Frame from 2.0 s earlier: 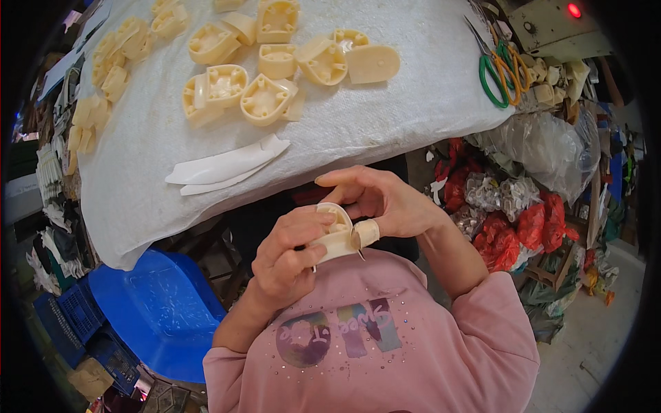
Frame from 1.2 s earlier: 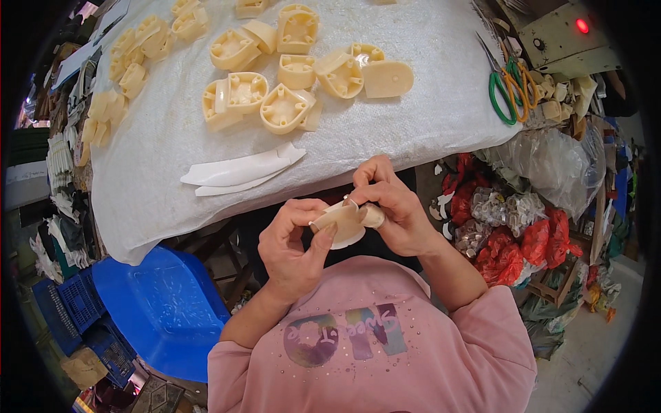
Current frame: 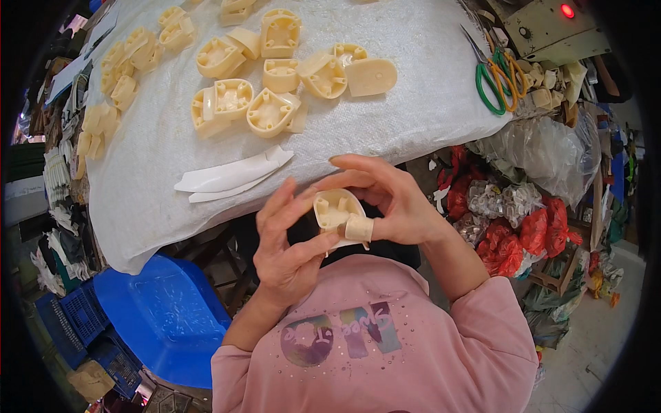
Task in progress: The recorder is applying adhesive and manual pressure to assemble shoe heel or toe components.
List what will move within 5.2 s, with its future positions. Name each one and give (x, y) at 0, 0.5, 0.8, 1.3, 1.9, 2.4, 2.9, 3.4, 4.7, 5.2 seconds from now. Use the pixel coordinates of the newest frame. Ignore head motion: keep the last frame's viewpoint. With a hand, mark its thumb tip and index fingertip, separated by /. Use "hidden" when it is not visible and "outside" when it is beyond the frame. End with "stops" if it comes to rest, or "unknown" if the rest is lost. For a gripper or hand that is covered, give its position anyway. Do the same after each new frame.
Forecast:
cream plastic heel wrapped in gold strip: (338, 215) (324, 221) (317, 228) (332, 232) (321, 219) (325, 222) (319, 217) (314, 205) (303, 197) (332, 205)
left hand: (339, 239)/(336, 230) (308, 214)/(319, 174) (304, 208)/(313, 174) (275, 208)/(313, 165) (301, 199)/(299, 163) (310, 212)/(315, 182) (298, 199)/(307, 178) (324, 219)/(301, 166) (311, 208)/(290, 164) (341, 222)/(324, 175)
right hand: (344, 232)/(327, 160) (324, 245)/(330, 172) (323, 246)/(323, 186) (324, 191)/(313, 195) (324, 215)/(306, 180) (327, 203)/(319, 193) (328, 212)/(303, 190) (333, 198)/(305, 173) (346, 193)/(336, 152) (333, 197)/(316, 165)

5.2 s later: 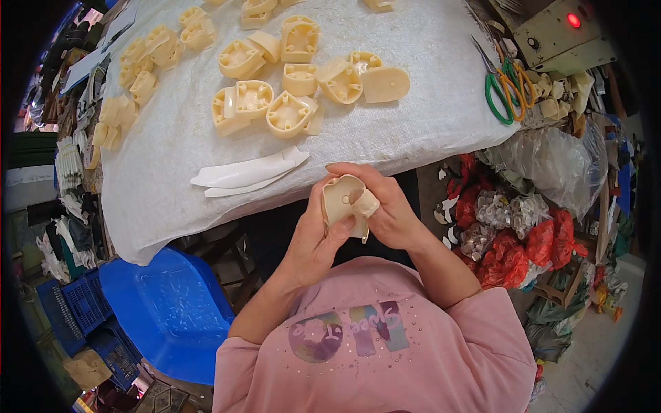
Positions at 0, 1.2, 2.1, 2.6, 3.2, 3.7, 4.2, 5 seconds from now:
cream plastic heel wrapped in gold strip: (344, 204) (352, 223) (336, 200) (329, 191) (355, 179) (331, 206) (336, 206) (329, 210)
left hand: (352, 221)/(337, 176) (352, 237)/(355, 199) (315, 191)/(329, 174) (316, 194)/(324, 167) (326, 220)/(316, 197) (348, 233)/(308, 195) (352, 221)/(321, 187) (347, 231)/(317, 186)
right hand: (345, 197)/(330, 165) (359, 198)/(333, 205) (350, 194)/(331, 166) (353, 192)/(332, 158) (379, 179)/(374, 173) (363, 203)/(351, 192) (357, 226)/(352, 202) (343, 223)/(350, 214)

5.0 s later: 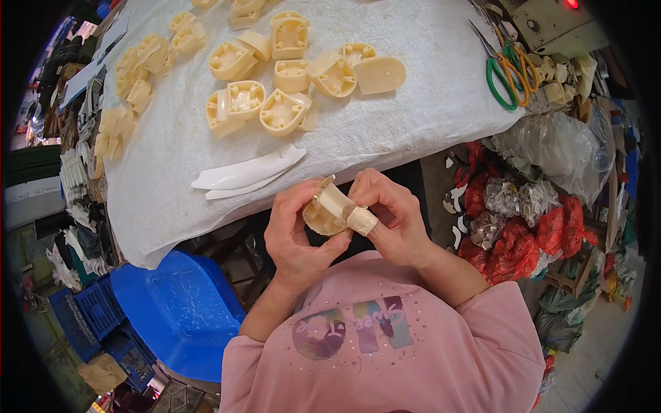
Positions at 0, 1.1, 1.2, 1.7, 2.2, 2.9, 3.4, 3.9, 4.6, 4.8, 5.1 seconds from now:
cream plastic heel wrapped in gold strip: (328, 209) (330, 239) (333, 239) (172, 253) hidden hidden hidden hidden hidden hidden hidden
cream plastic heel block: (380, 74) (380, 74) (380, 74) (380, 74) (380, 74) (374, 74) (410, 90) (336, 205) (324, 206) (321, 201) (326, 192)
white-backed gold covering strip: (249, 170) (249, 170) (249, 170) (249, 170) (235, 172) (278, 177) (284, 175) (277, 186) (274, 198) (277, 199) (289, 192)
left hand: (349, 228)/(315, 184) (329, 273)/(328, 204) (330, 271)/(329, 204) (181, 256)/(161, 248) (211, 278)/(203, 275) (266, 175)/(290, 147) (268, 179)/(289, 147) (273, 190)/(293, 152) (274, 201)/(297, 156) stops
right hand: (343, 221)/(349, 211) (342, 233)/(339, 220) (342, 232)/(340, 221) (306, 195)/(293, 167) (278, 177)/(261, 167) (389, 92)/(365, 68) (427, 102)/(419, 79) (349, 198)/(348, 180) (340, 194)/(329, 189) (337, 191)/(325, 181) (345, 188)/(333, 176)

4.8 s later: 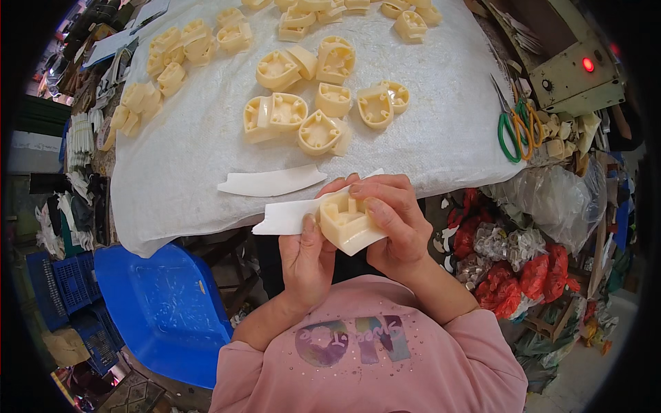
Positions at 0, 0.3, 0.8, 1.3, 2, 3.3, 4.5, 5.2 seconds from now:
cream plastic heel block: (351, 221) (355, 214) (352, 215) (358, 215) (354, 223) (350, 221) (359, 233) (353, 233)
white-backed gold covering strip: (310, 213) (320, 208) (329, 207) (342, 207) (339, 208) (339, 217) (348, 224) (343, 232)
left hand: (307, 215)/(333, 178) (309, 217)/(329, 180) (321, 218)/(331, 201) (332, 219)/(340, 202) (329, 228)/(352, 203) (331, 232)/(328, 229) (354, 231)/(345, 228) (355, 261)/(335, 237)
right hand: (363, 214)/(364, 204) (368, 213)/(368, 201) (373, 234)/(354, 226) (368, 234)/(360, 224) (363, 241)/(355, 227) (370, 232)/(354, 219) (376, 239)/(361, 227) (379, 238)/(361, 228)

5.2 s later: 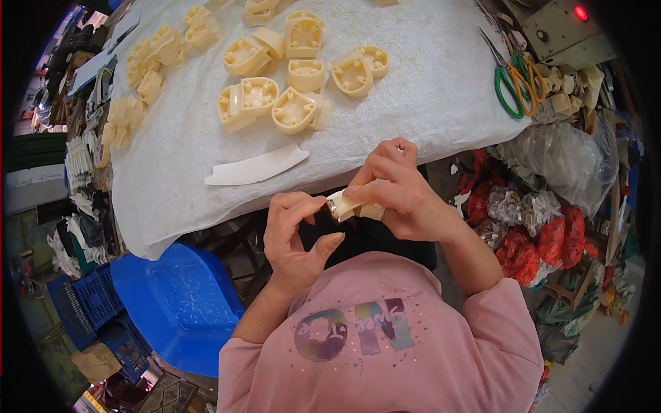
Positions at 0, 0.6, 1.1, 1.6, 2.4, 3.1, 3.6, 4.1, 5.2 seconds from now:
cream plastic heel block: (345, 204) (309, 194) (347, 216) (350, 205) (360, 213) (347, 193) (359, 192) (357, 194) (367, 223)
white-backed gold covering strip: (334, 204) (322, 163) (350, 192) (346, 187) (364, 192) (352, 181) (364, 179) (362, 181) (381, 215)
left hand: (346, 235)/(323, 211) (315, 206)/(305, 210) (343, 232)/(344, 235) (347, 223)/(347, 220) (359, 225)/(349, 227) (345, 206)/(335, 205) (353, 203)/(344, 200) (349, 204)/(344, 201) (357, 216)/(351, 211)
right hand: (374, 207)/(350, 198) (392, 273)/(382, 190) (390, 191)/(373, 183) (383, 199)/(361, 189) (370, 220)/(348, 178) (381, 192)/(373, 171) (379, 189)/(377, 176) (372, 193)/(371, 183) (371, 186)/(377, 194)

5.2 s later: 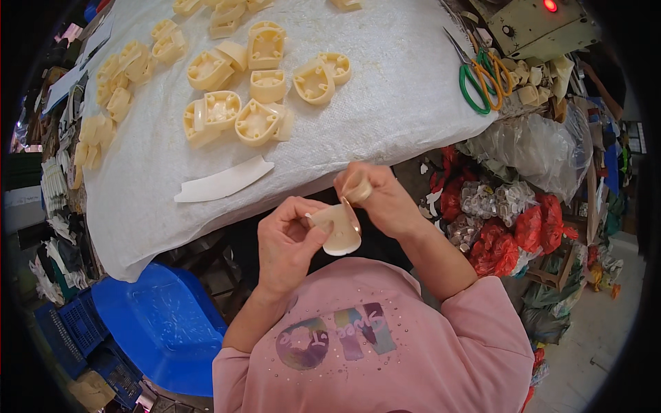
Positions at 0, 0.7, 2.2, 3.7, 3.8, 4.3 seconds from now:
cream plastic heel block: (337, 229) (338, 196) (320, 218) (304, 208) stops
white-backed gold covering strip: (350, 220) (334, 168) (314, 195) (293, 187) (290, 185) (291, 181)
left hand: (326, 223)/(320, 219) (311, 251)/(308, 184) (296, 197)/(295, 161) (307, 219)/(287, 173) (304, 219)/(290, 174) (304, 216)/(293, 166)
right hand: (338, 193)/(344, 200) (347, 221)/(339, 153) (315, 209)/(298, 194) (319, 207)/(307, 182) (317, 213)/(305, 179) (310, 228)/(300, 178)

